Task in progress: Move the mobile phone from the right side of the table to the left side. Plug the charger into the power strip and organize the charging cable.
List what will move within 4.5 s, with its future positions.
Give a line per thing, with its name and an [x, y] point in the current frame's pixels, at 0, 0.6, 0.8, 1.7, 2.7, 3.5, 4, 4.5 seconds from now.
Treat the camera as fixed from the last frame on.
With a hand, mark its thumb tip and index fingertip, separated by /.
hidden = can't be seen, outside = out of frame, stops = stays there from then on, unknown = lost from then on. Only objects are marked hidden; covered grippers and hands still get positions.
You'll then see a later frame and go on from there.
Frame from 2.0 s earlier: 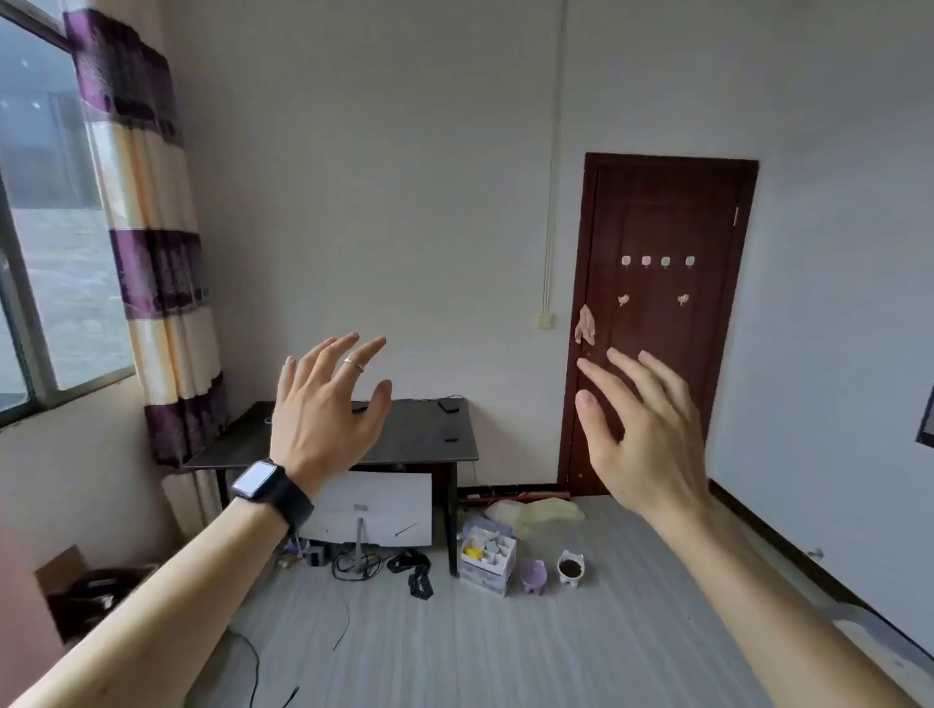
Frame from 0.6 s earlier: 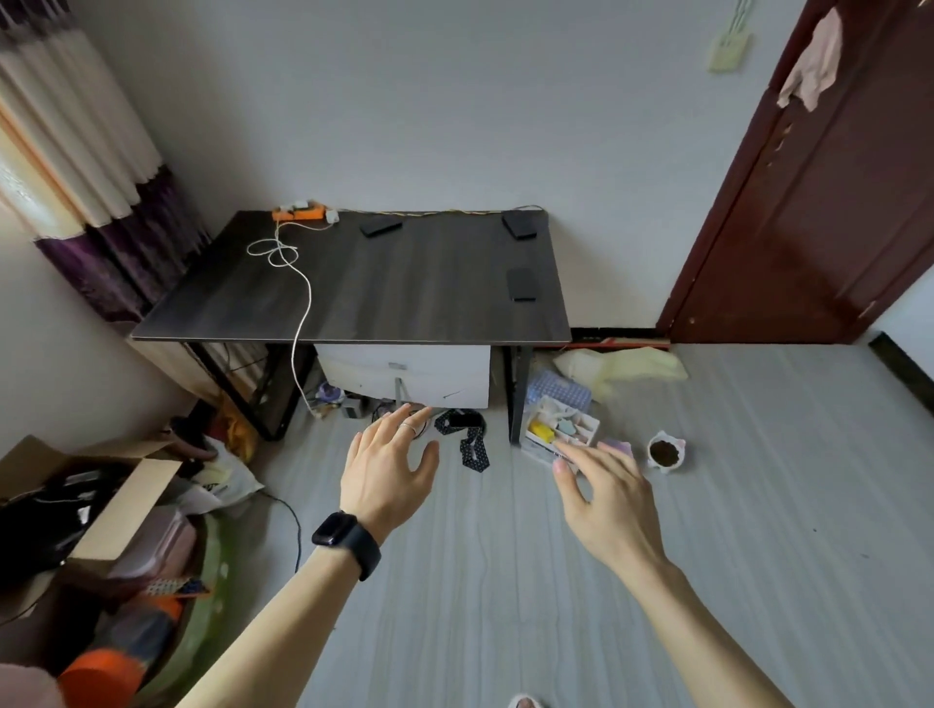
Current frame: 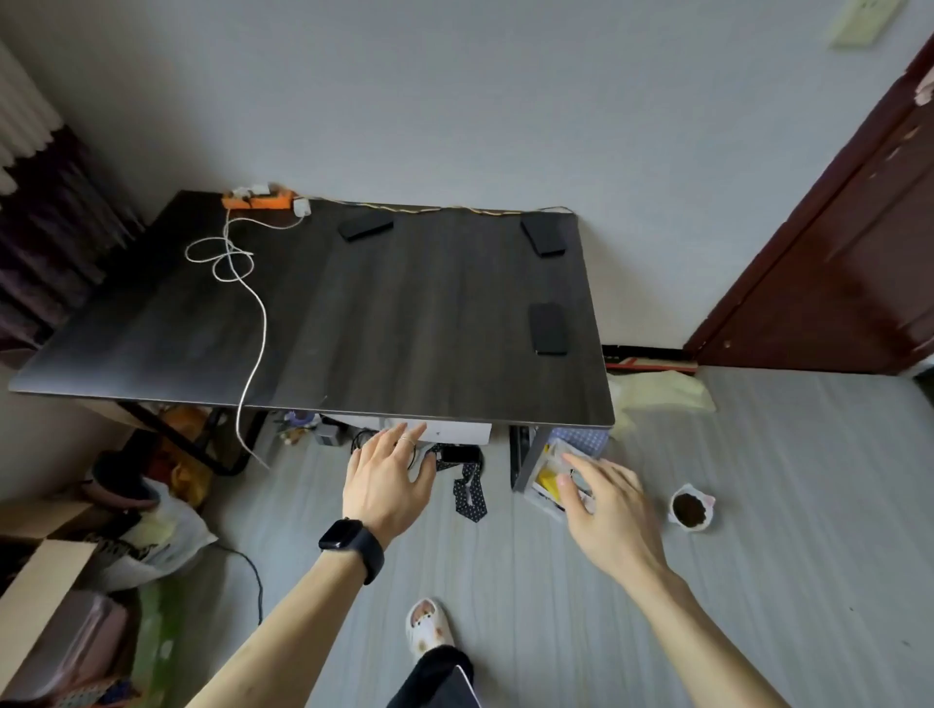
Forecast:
black smartphone: [547, 328] [547, 328] [550, 330] [448, 369] [193, 414] [124, 348] [128, 349] [143, 331]
left hand: [431, 454]/[419, 422] [447, 370]/[440, 351] [446, 378]/[434, 350] [401, 340]/[392, 343] [174, 443]/[153, 417] [79, 320]/[86, 325] [115, 311]/[111, 322] [144, 332]/[133, 307]
right hand: [564, 481]/[565, 458] [537, 348]/[562, 343] [535, 338]/[573, 331] [453, 370]/[460, 368] [188, 377]/[182, 388] [177, 353]/[195, 357] [239, 350]/[265, 331] [265, 331]/[297, 320]

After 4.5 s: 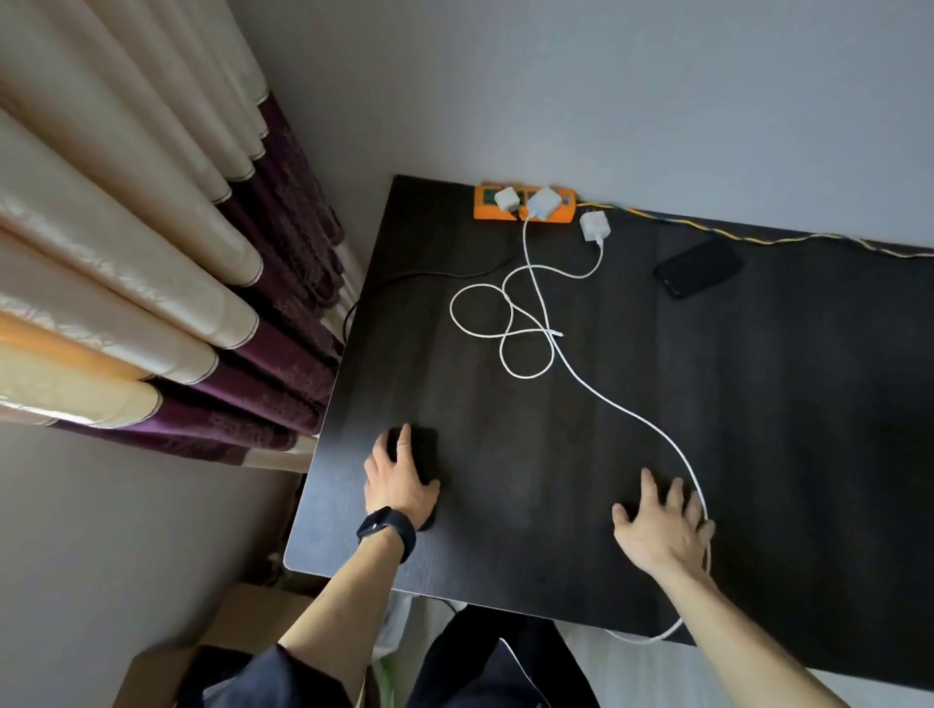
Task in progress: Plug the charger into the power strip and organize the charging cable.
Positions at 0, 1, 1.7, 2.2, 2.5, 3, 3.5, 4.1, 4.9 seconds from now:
small white charger plug: [506, 199] [506, 199] [506, 199] [520, 228] [523, 274] [560, 224] [517, 192] [498, 197] [499, 194]
black multi-head charging cable: [416, 274] [416, 274] [471, 279] [487, 304] [488, 358] [504, 311] [497, 291] [492, 288] [432, 309]
tangled white cables with chargers: [522, 328] [522, 328] [617, 305] stops
left hand: [435, 481]/[404, 428] [479, 328]/[453, 300] [489, 276]/[482, 249] [508, 284]/[508, 279] [518, 338]/[520, 333] [496, 306]/[497, 294] [486, 287]/[477, 259] [485, 288]/[475, 260] [419, 316]/[417, 299]
right hand: [619, 502]/[648, 471] [515, 288]/[549, 252] [635, 291]/[640, 281] [562, 259]/[563, 276] [522, 270]/[516, 283] [558, 220]/[561, 215] [515, 185]/[519, 181] [498, 186]/[506, 183] [486, 172]/[519, 164]

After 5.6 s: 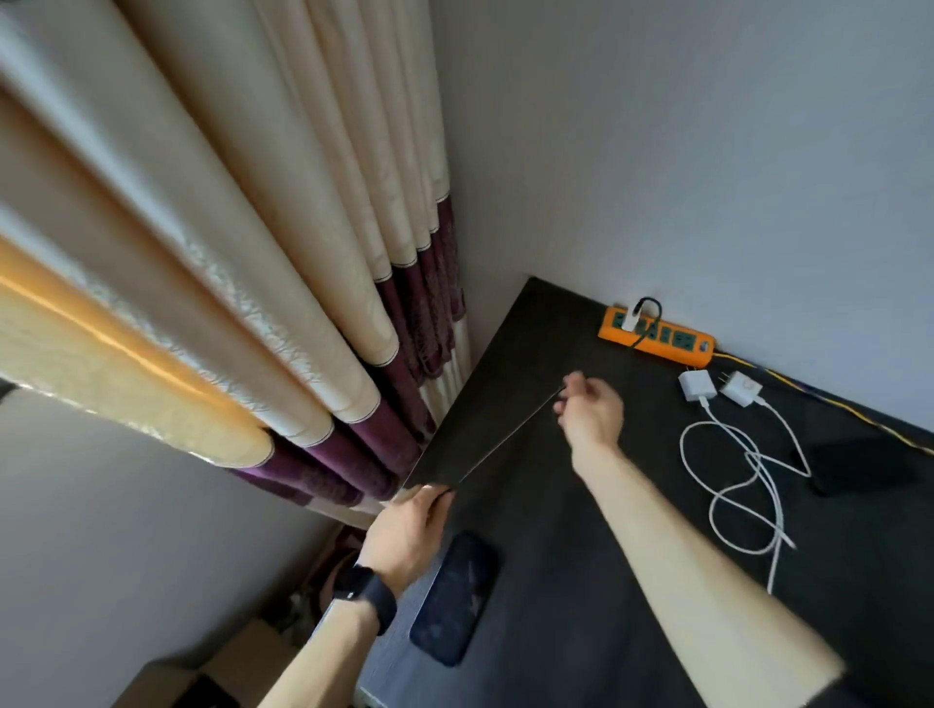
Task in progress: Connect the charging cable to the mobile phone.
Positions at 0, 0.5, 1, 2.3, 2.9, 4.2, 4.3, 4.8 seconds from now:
black multi-head charging cable: [496, 445] [437, 550] [431, 657] outside outside outside outside outside
left hand: [451, 494]/[452, 488] [429, 525]/[445, 546] [432, 606]/[452, 589] outside outside outside outside outside
right hand: [572, 375]/[561, 385] [472, 565]/[459, 550] outside outside outside outside outside outside

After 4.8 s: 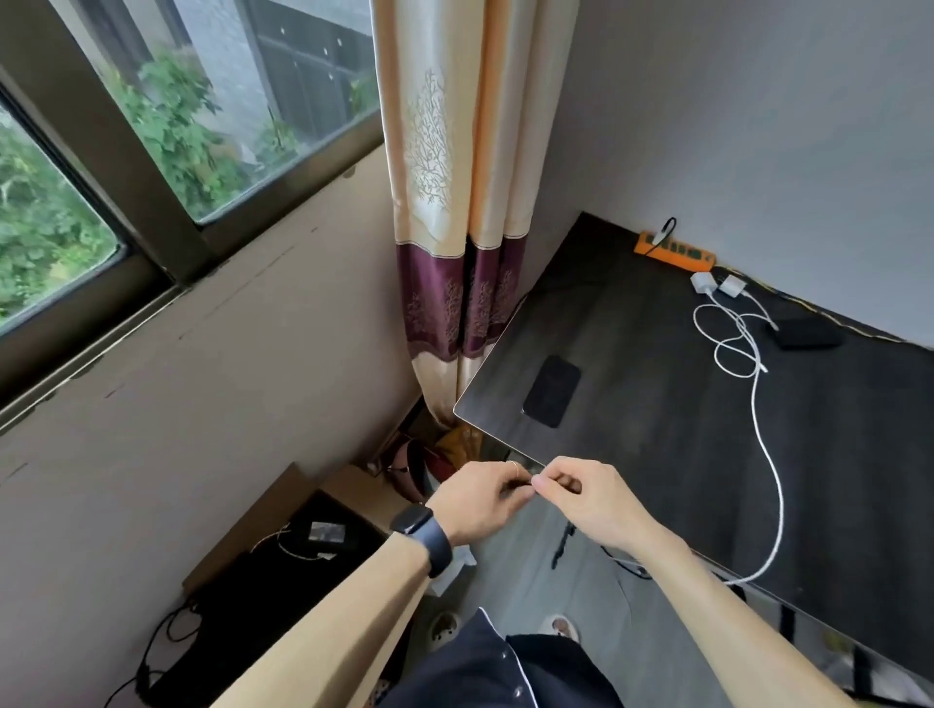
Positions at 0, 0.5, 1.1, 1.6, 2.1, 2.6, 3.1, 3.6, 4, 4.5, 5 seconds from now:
black smartphone: [552, 390] [552, 390] [552, 390] [552, 390] [552, 390] [552, 390] [552, 390] [546, 384] [546, 398] [654, 382] [669, 366]
black multi-head charging cable: [531, 482] [504, 457] [575, 455] [575, 459] [560, 484] [586, 486] [633, 478] [657, 499] [647, 531] [695, 450] [712, 436]
left hand: [532, 491]/[530, 481] [411, 452]/[404, 462] [566, 465]/[568, 487] [569, 473]/[575, 483] [551, 436]/[556, 447] [595, 498]/[580, 512] [601, 473]/[581, 490] [580, 410]/[551, 390] [571, 409]/[554, 372] [695, 376]/[683, 383] [686, 357]/[680, 333]
right hand: [536, 480]/[545, 495] [580, 498]/[587, 518] [598, 445]/[601, 442] [597, 446]/[595, 434] [615, 499]/[625, 506] [611, 472]/[591, 479] [643, 447]/[631, 445] [665, 483]/[655, 483] [658, 510]/[647, 516] [690, 392]/[692, 401] [729, 360]/[727, 398]

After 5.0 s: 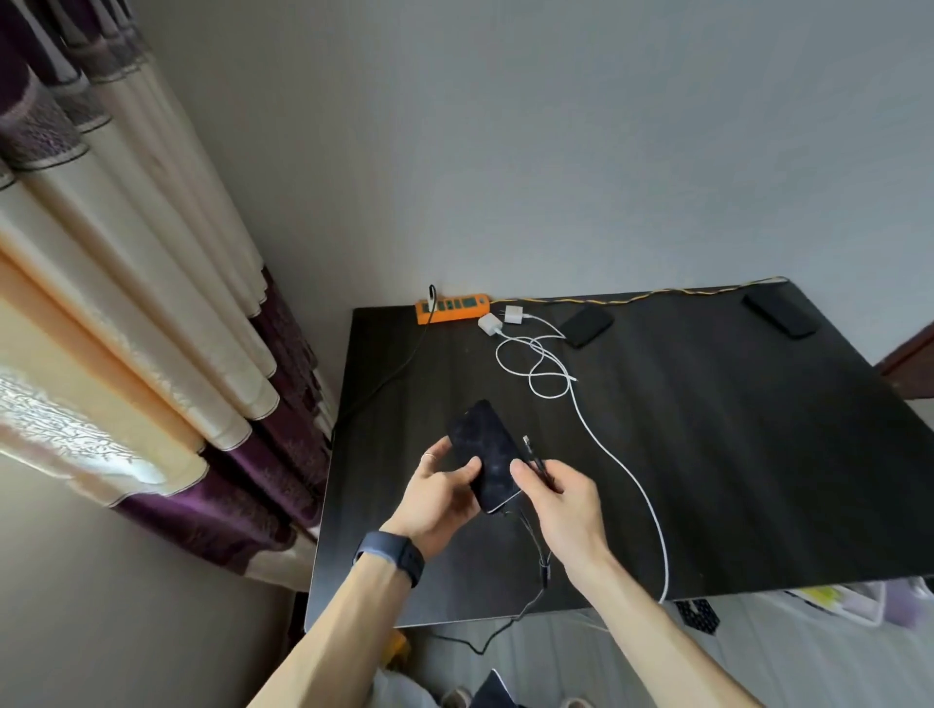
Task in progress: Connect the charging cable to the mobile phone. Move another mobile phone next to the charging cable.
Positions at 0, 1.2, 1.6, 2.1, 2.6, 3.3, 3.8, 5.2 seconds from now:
black smartphone: [487, 455] [505, 446] [508, 451] [502, 439] [488, 441] [496, 521] [410, 577] [374, 556]
black multi-head charging cable: [541, 555] [570, 586] [576, 621] [572, 625] [558, 615] [465, 651] [402, 705] [391, 375]
left hand: [483, 470]/[470, 439] [504, 454]/[483, 453] [510, 456]/[486, 447] [510, 455]/[462, 423] [498, 455]/[445, 423] [498, 567]/[493, 573] [393, 625]/[392, 627] [382, 576]/[339, 561]
right hand: [516, 462]/[535, 500] [581, 480]/[570, 495] [578, 485]/[571, 515] [575, 494]/[568, 524] [554, 495]/[549, 525] [513, 528]/[525, 553] [452, 578]/[455, 587] [489, 591]/[478, 536]

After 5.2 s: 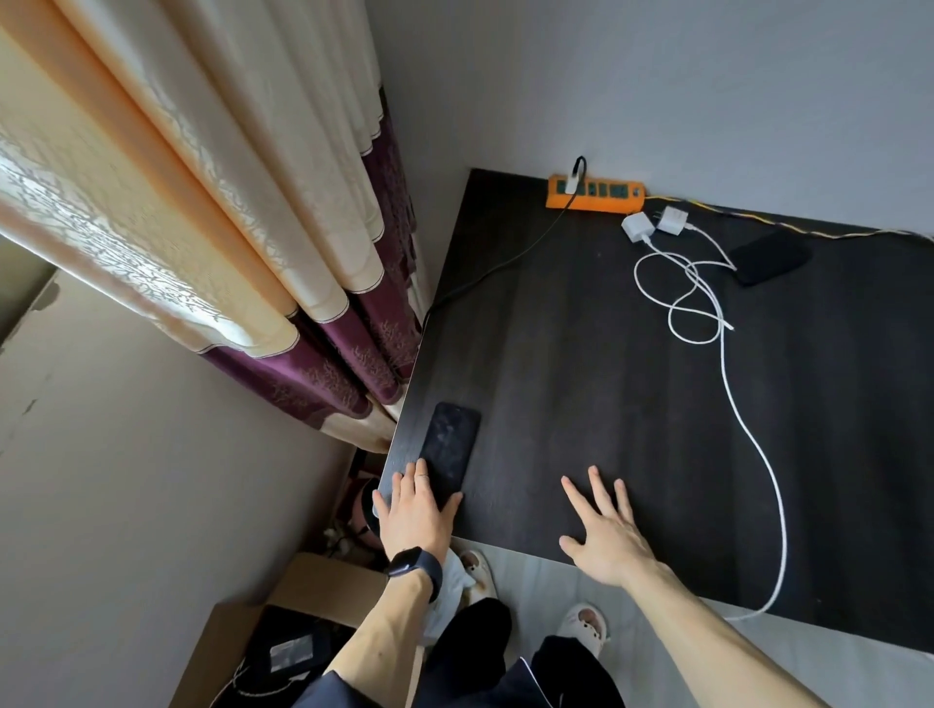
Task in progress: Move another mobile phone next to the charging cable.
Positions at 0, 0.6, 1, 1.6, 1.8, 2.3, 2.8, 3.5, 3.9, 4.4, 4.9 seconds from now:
black smartphone with silver edge: [768, 257] [768, 257] [768, 257] [768, 257] [768, 257] [768, 257] [808, 253] [757, 404] [603, 488] [546, 477] [545, 477]
left hand: [458, 486]/[415, 456] [470, 493]/[426, 467] [588, 469]/[558, 435] [671, 350]/[652, 324] [683, 312]/[669, 291] [757, 279]/[748, 245] [819, 235]/[804, 246] [788, 446]/[754, 413] [643, 537]/[582, 489] [469, 517]/[467, 457] [458, 527]/[466, 462]
right hand: [567, 537]/[566, 477] [575, 543]/[566, 484] [669, 513]/[652, 476] [754, 401]/[752, 382] [757, 359]/[759, 347] [755, 338]/[767, 316] [770, 323]/[773, 323] [791, 395]/[773, 385] [619, 508]/[621, 471] [567, 489]/[573, 456] [562, 496]/[572, 475]

